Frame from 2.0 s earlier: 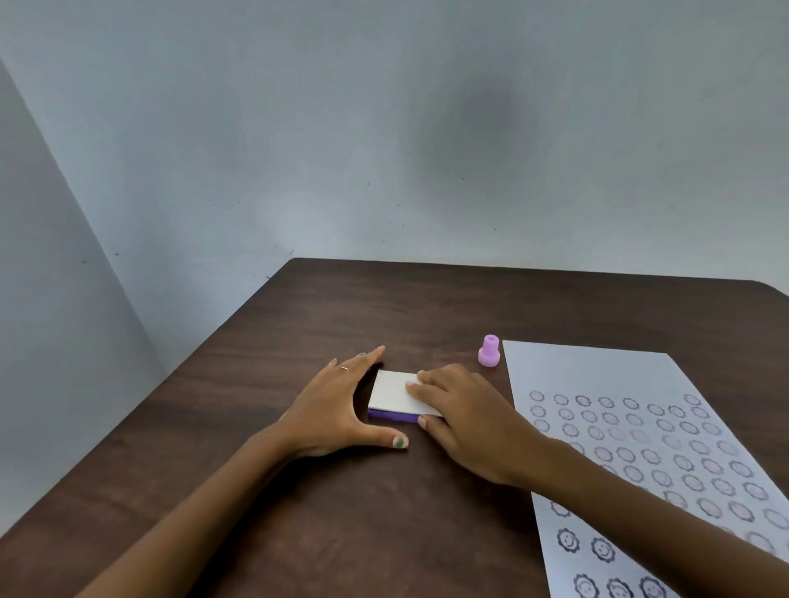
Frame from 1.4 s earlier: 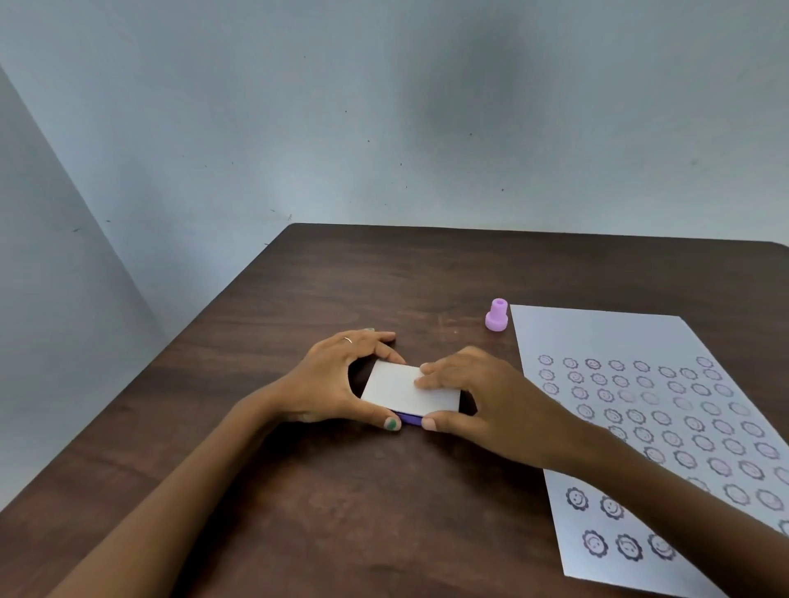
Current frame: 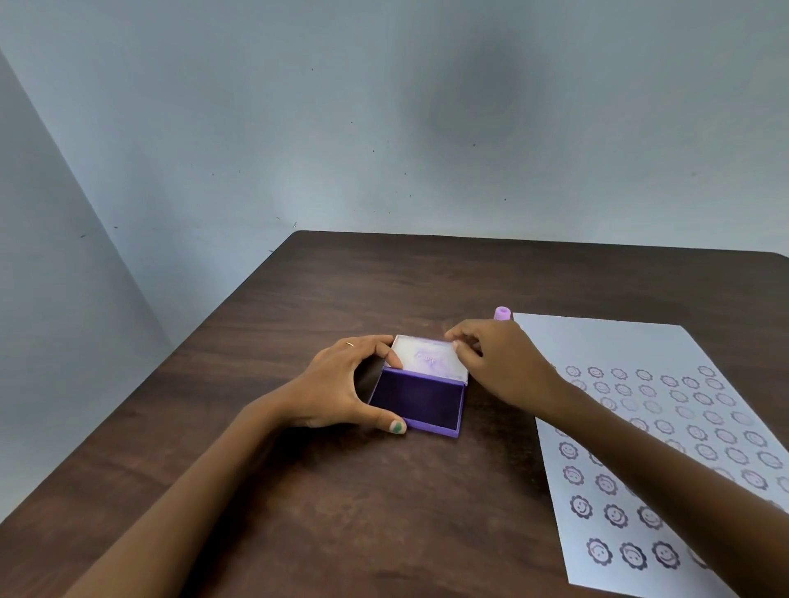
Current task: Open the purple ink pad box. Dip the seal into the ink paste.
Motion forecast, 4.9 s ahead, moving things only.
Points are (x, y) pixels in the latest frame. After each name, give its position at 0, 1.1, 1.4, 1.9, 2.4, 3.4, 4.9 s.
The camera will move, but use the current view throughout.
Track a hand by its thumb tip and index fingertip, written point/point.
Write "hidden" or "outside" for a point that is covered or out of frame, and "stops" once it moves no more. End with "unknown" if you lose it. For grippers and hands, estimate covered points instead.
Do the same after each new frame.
purple ink pad box with white lid: (420, 390) (424, 384) (425, 386) (425, 388) (422, 385) (459, 370) (459, 370)
small pink stamp: (502, 313) (502, 313) (502, 313) (502, 313) (488, 348) (533, 332) (558, 321)
round stamp cap with yellow smiley: hidden hidden hidden hidden hidden (517, 332) (499, 371)
white paper with smiley prints: (647, 429) (659, 478) (652, 501) (634, 467) stops
left hand: (404, 428)/(404, 366) (407, 417)/(396, 364) (405, 418)/(397, 364) (408, 419)/(398, 365) (407, 421)/(397, 362) (532, 336)/(527, 318) (521, 365)/(510, 339)
right hand: (452, 335)/(444, 330) (539, 349)/(553, 319) (532, 367)/(548, 332) (497, 320)/(505, 295) (485, 346)/(485, 331) (552, 332)/(534, 323) (563, 322)/(567, 307)

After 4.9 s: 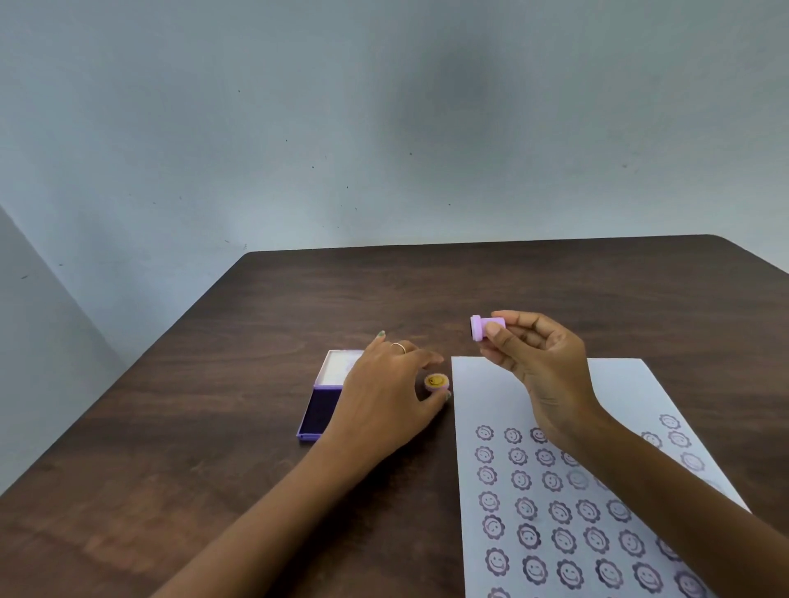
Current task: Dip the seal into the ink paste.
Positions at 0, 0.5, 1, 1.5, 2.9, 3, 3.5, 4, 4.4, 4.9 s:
purple ink pad box with white lid: (324, 397) (324, 397) (317, 414) (312, 437) (316, 402) (316, 406) (319, 426) (319, 404) (323, 402) (334, 425)
small pink stamp: (486, 327) (478, 331) (406, 353) (311, 402) (312, 415) stops
left hand: (453, 375)/(444, 349) (366, 319)/(368, 317) (321, 445)/(328, 377) (321, 440)/(320, 374) stops
right hand: (489, 328)/(494, 311) (485, 329)/(484, 308) (404, 355)/(408, 329) (310, 399)/(294, 383) (313, 411)/(303, 404) (310, 414)/(299, 406) (313, 413)/(302, 402) (313, 414)/(302, 409) (313, 419)/(302, 411) (312, 410)/(302, 393)

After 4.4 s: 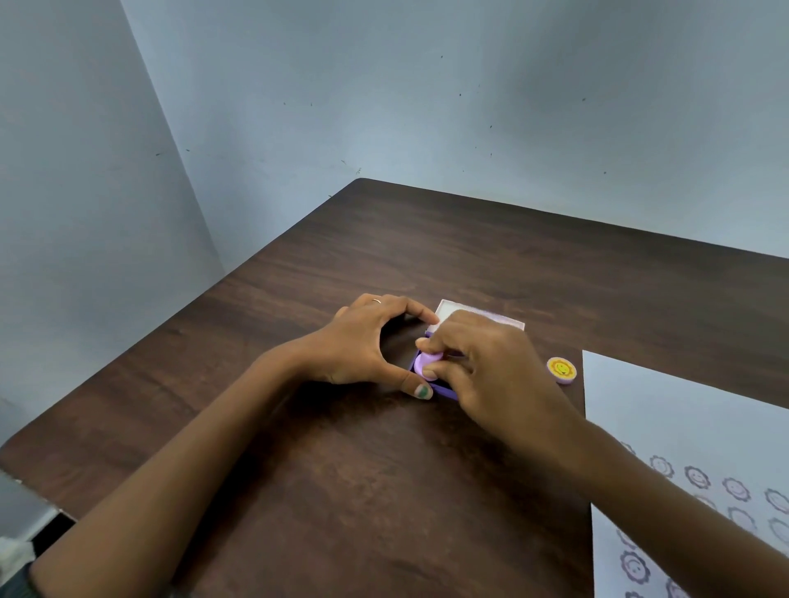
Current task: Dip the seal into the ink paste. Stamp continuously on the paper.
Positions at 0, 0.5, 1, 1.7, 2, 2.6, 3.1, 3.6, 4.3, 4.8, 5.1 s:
purple ink pad box with white lid: (454, 355) (455, 382) (473, 314) (445, 385) (444, 382) (468, 361) stops
small pink stamp: (428, 364) (431, 359) (425, 363) (426, 362) (428, 360) (554, 336) (594, 325) outside outside outside outside
left hand: (432, 391)/(442, 318) (432, 391)/(441, 317) (431, 390)/(441, 318) (433, 392)/(443, 320) (431, 392)/(441, 322) (433, 393)/(445, 313) (442, 388)/(447, 317) (458, 298)/(461, 289) outside outside outside
right hand: (431, 368)/(423, 356) (432, 359)/(426, 338) (430, 366)/(419, 354) (430, 363)/(425, 349) (425, 360)/(424, 340) (576, 340)/(552, 321) (631, 329)/(586, 303) outside outside outside outside

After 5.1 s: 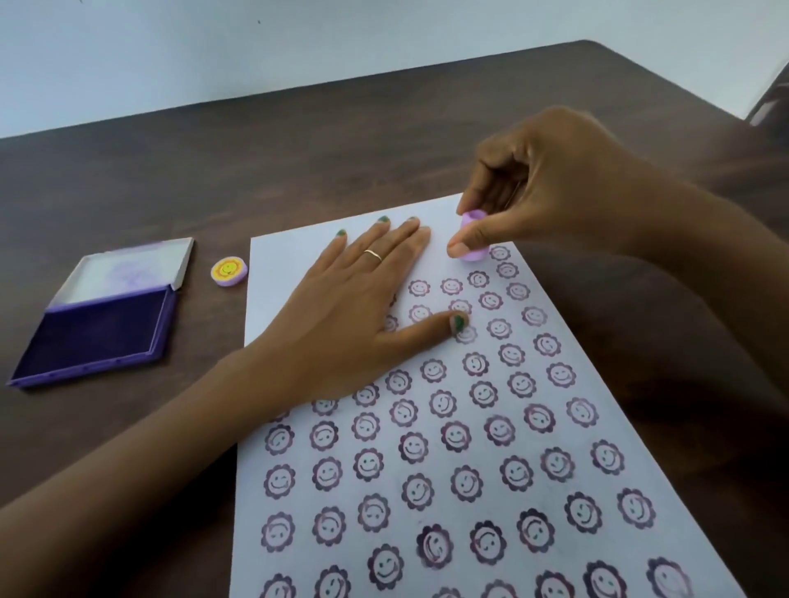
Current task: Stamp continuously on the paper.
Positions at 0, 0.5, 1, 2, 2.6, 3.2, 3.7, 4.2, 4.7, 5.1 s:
small pink stamp: (473, 233) (471, 238) (470, 242) (470, 241) (466, 241) (467, 240) (471, 231) (479, 196) (487, 162) (484, 159)
right hand: (443, 249)/(455, 219) (441, 262)/(456, 225) (444, 270)/(454, 234) (450, 270)/(458, 239) (447, 272)/(452, 244) (450, 267)/(453, 245) (460, 258)/(466, 232) unknown

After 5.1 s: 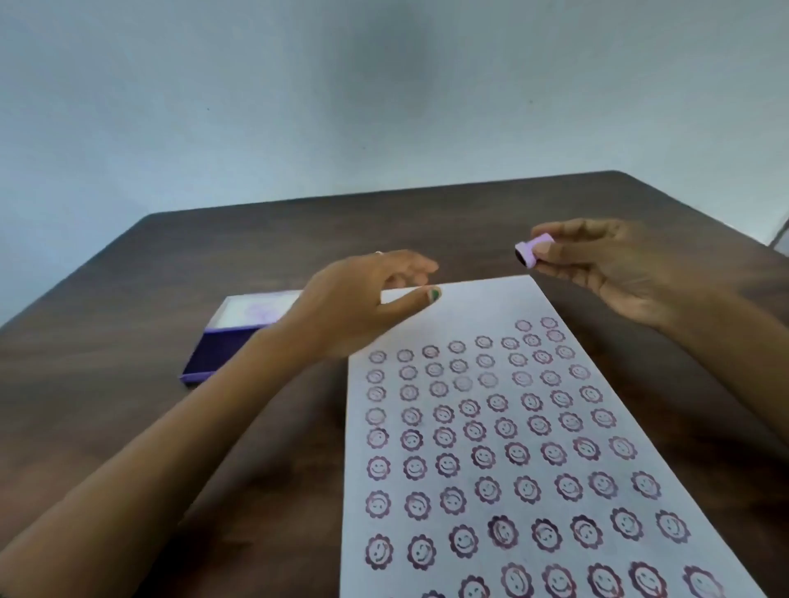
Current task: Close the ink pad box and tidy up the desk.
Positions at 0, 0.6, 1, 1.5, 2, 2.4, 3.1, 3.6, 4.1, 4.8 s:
purple ink pad box with white lid: (232, 338) (232, 338) (232, 338) (232, 338) (232, 338) (232, 338) (260, 335) (259, 326) (250, 336) (241, 348)
small pink stamp: (534, 250) (399, 261) (381, 254) (378, 255) (372, 263) (332, 326) (326, 336) stops
round stamp cap with yellow smiley: (335, 315) (331, 316) (339, 251) (358, 257) (356, 271) (325, 339) (327, 350) stops
left hand: (439, 288)/(439, 270) (341, 318)/(340, 305) (339, 248)/(341, 241) (356, 256)/(354, 240) (337, 255)/(333, 224) (238, 378)/(215, 280) (249, 370)/(210, 290) (246, 367)/(190, 282) (248, 371)/(218, 309) (234, 370)/(220, 323)
right hand: (544, 248)/(535, 231) (394, 269)/(392, 238) (383, 257)/(383, 239) (380, 259)/(382, 240) (366, 270)/(370, 240) (315, 322)/(306, 289) (275, 294)/(280, 288) (255, 265)/(263, 277) (220, 312)/(223, 310) (202, 371)/(202, 339)

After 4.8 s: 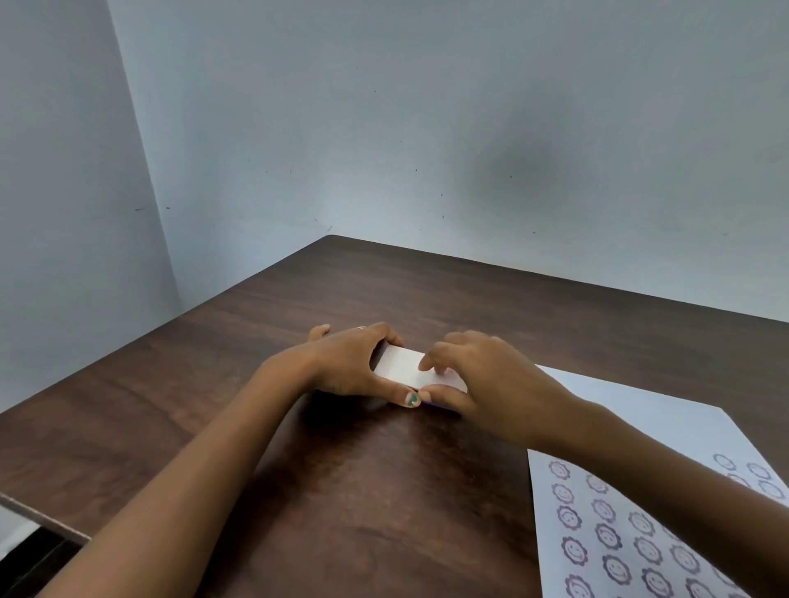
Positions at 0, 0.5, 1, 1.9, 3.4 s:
left hand: (420, 392)/(404, 346) (420, 392)/(412, 349) (435, 385)/(424, 319) (500, 404)/(490, 335) (479, 381)/(461, 331)
right hand: (412, 383)/(409, 355) (415, 392)/(417, 340) (441, 338)/(439, 295) (546, 395)/(556, 356) (517, 349)/(504, 355)

